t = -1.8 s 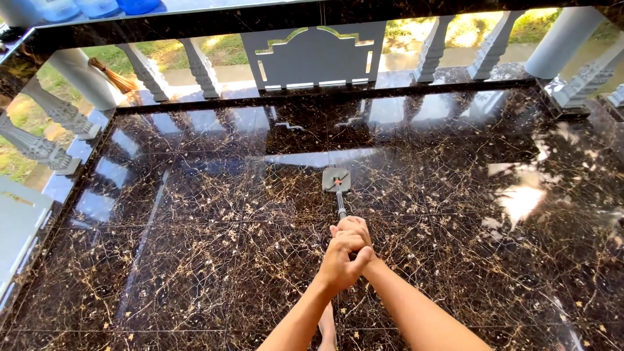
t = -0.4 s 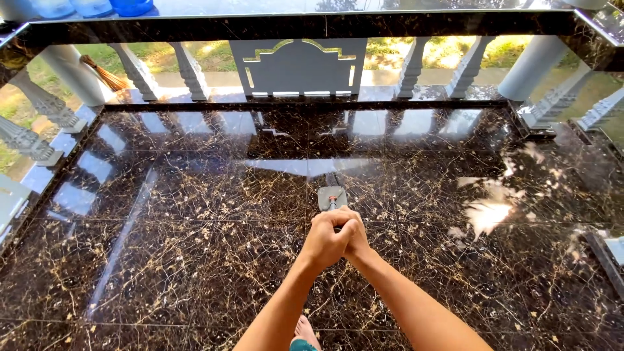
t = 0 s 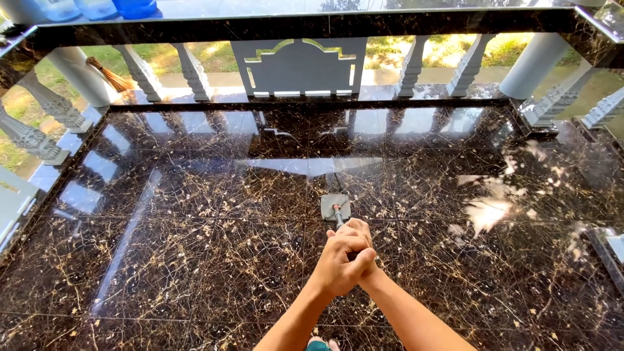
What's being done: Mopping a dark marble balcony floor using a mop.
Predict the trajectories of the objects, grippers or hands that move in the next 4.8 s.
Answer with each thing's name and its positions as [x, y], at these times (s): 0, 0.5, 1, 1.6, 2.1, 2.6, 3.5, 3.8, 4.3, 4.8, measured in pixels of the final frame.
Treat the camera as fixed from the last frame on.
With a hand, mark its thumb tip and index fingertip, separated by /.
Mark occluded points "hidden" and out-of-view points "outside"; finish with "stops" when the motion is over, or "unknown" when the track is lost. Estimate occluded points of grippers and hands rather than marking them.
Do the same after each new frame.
gray flat mop with metal handle: [337, 213] [338, 166] [334, 130] [335, 152] [355, 220] [384, 210] [355, 121] [368, 132] [422, 171] [423, 163]
left hand: [370, 254]/[366, 259] [367, 204]/[364, 208] [351, 167]/[346, 174] [385, 150]/[377, 157] [426, 224]/[402, 242] [433, 256]/[418, 267] [374, 155]/[367, 163] [386, 158]/[385, 168] [446, 172]/[437, 192] [460, 201]/[457, 209]
right hand: [327, 232]/[340, 242] [333, 197]/[341, 200] [329, 170]/[333, 169] [342, 164]/[348, 165] [353, 237]/[364, 238] [374, 239]/[386, 242] [353, 161]/[353, 153] [362, 169]/[365, 165] [395, 192]/[405, 195] [406, 194]/[418, 205]

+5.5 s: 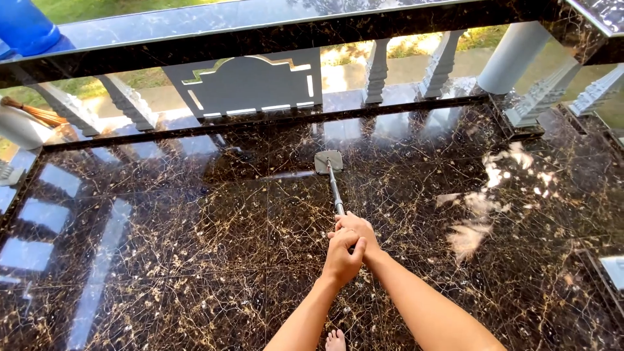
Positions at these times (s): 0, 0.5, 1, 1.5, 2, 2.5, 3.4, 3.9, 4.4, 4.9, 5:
gray flat mop with metal handle: [331, 177] [352, 220] outside [427, 307] [377, 196] [367, 175] [367, 116] [366, 100] [361, 107] [355, 102] [347, 114]
left hand: [363, 240]/[356, 248] [384, 273]/[378, 286] outside outside [416, 259]/[407, 266] [409, 218]/[406, 225] [399, 154]/[390, 165] [394, 131]/[390, 139] [396, 139]/[394, 148] [382, 132]/[378, 140] [378, 146]/[373, 155]
right hand: [334, 230]/[337, 225] [341, 263]/[354, 264] [405, 345]/[416, 346] [412, 345]/outside [374, 244]/[376, 241] [365, 213]/[371, 217] [363, 161]/[370, 161] [361, 142]/[368, 141] [360, 145]/[366, 151] [351, 141]/[355, 141] [344, 157]/[352, 156]

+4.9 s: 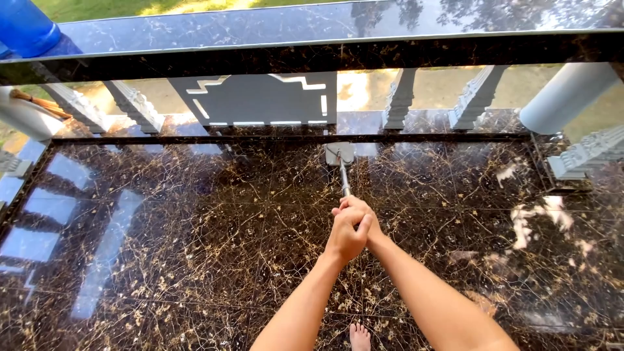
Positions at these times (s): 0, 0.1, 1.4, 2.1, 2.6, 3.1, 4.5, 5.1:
gray flat mop with metal handle: [342, 167] [330, 184] [286, 167] [234, 230] [205, 243] [236, 169] [254, 290] outside
left hand: [369, 217]/[363, 226] [360, 242]/[354, 250] [305, 221]/[307, 225] [246, 292]/[248, 296] [220, 325]/[218, 331] [243, 221]/[243, 228] outside outside
right hand: [336, 209]/[340, 209] [324, 231]/[334, 230] [293, 211]/[293, 210] [236, 266]/[243, 268] [223, 279]/[228, 288] [244, 216]/[245, 212] [241, 341]/[254, 346] outside

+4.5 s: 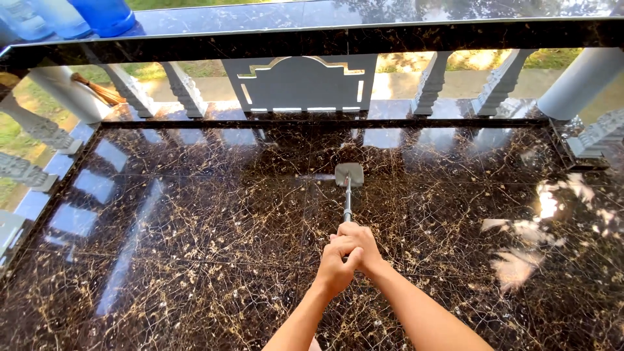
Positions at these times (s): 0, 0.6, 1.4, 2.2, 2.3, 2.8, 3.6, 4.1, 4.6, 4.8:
gray flat mop with metal handle: [348, 189] [439, 271] [437, 226] [434, 151] [431, 141] [432, 113] [448, 149] [552, 248] [516, 242] [518, 244]
left hand: [359, 251]/[355, 258] [480, 322]/[476, 329] [468, 304]/[455, 313] [461, 215]/[452, 221] [457, 207]/[449, 213] [465, 154]/[461, 164] [475, 200]/[466, 209] [622, 306]/[617, 325] [590, 311]/[577, 318] [587, 320]/[578, 331]
right hand: [332, 236]/[344, 240] [401, 293]/[408, 293] [415, 277]/[428, 282] [422, 203]/[427, 204] [422, 198]/[425, 197] [420, 155]/[429, 162] [438, 198]/[441, 198] [515, 281]/[526, 289] [504, 275]/[502, 279] [509, 285]/[505, 289]

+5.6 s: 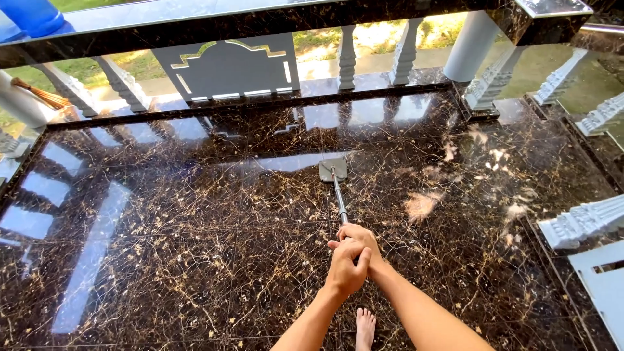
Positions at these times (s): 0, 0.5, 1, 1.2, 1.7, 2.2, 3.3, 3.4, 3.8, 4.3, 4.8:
gray flat mop with metal handle: [336, 185] [335, 242] [339, 259] [345, 267] [349, 223] [362, 169] [360, 103] [356, 96] [349, 77] [346, 58] [357, 70]
left hand: [367, 252]/[361, 260] [370, 310]/[369, 317] [371, 334]/[366, 345] outside [379, 287]/[373, 295] [391, 223]/[385, 234] [379, 143]/[377, 151] [378, 130]/[375, 138] [370, 109]/[364, 119] [362, 78]/[358, 87] [368, 95]/[365, 107]
right hand: [337, 242]/[345, 241] [331, 273]/[341, 282] [327, 298]/[344, 307] [334, 305]/[347, 318] [343, 267]/[352, 271] [357, 209]/[364, 213] [353, 150]/[361, 151] [354, 138]/[359, 139] [342, 119]/[353, 121] [346, 90]/[348, 93] [346, 107]/[355, 108]

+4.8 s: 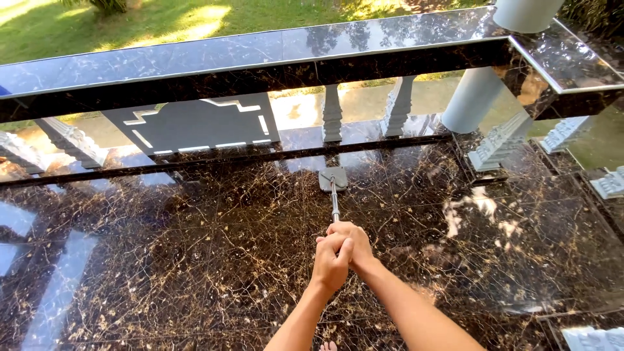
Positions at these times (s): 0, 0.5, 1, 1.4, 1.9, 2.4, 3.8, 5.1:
gray flat mop with metal handle: [333, 191] [397, 305] [402, 271] [378, 196] [368, 158] [375, 172] [440, 333] [407, 340]
left hand: [349, 241]/[345, 255] outside outside [417, 252]/[410, 260] [400, 208]/[395, 217] [414, 231]/[405, 242] outside outside
right hand: [320, 240]/[333, 237] outside [388, 329]/[399, 326] [382, 240]/[381, 240] [372, 203]/[369, 206] [381, 219]/[380, 222] outside outside

